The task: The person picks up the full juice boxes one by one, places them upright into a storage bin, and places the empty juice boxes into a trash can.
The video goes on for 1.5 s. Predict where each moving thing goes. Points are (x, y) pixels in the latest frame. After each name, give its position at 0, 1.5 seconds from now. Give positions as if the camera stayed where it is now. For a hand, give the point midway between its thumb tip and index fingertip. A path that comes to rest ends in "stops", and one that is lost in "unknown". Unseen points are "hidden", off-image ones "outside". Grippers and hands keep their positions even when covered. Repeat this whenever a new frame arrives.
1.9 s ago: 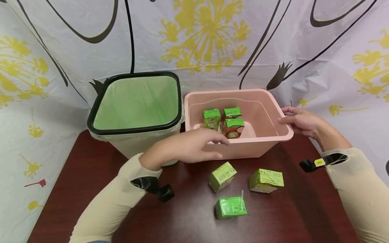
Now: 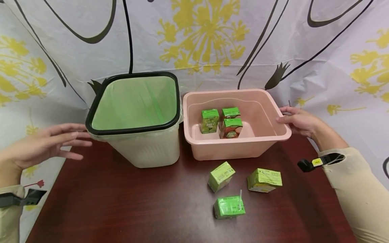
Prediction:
left hand: (85, 131) (101, 98)

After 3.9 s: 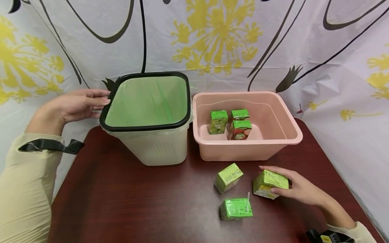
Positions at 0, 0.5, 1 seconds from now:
yellow-green juice box: (270, 184) (278, 171) (271, 139)
right hand: (269, 178) (276, 162) (268, 127)

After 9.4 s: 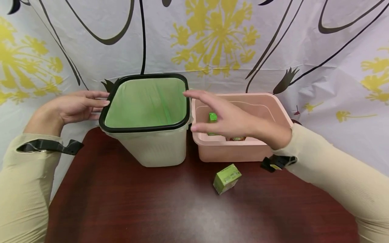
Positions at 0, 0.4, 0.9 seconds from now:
right hand: (191, 110) (217, 132) (244, 160)

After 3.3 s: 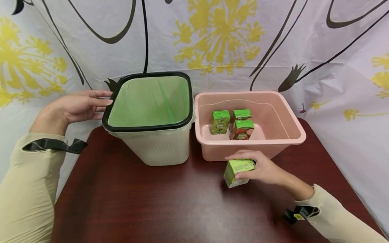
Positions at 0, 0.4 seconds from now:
yellow-green juice box: (238, 173) (245, 163)
right hand: (234, 168) (241, 156)

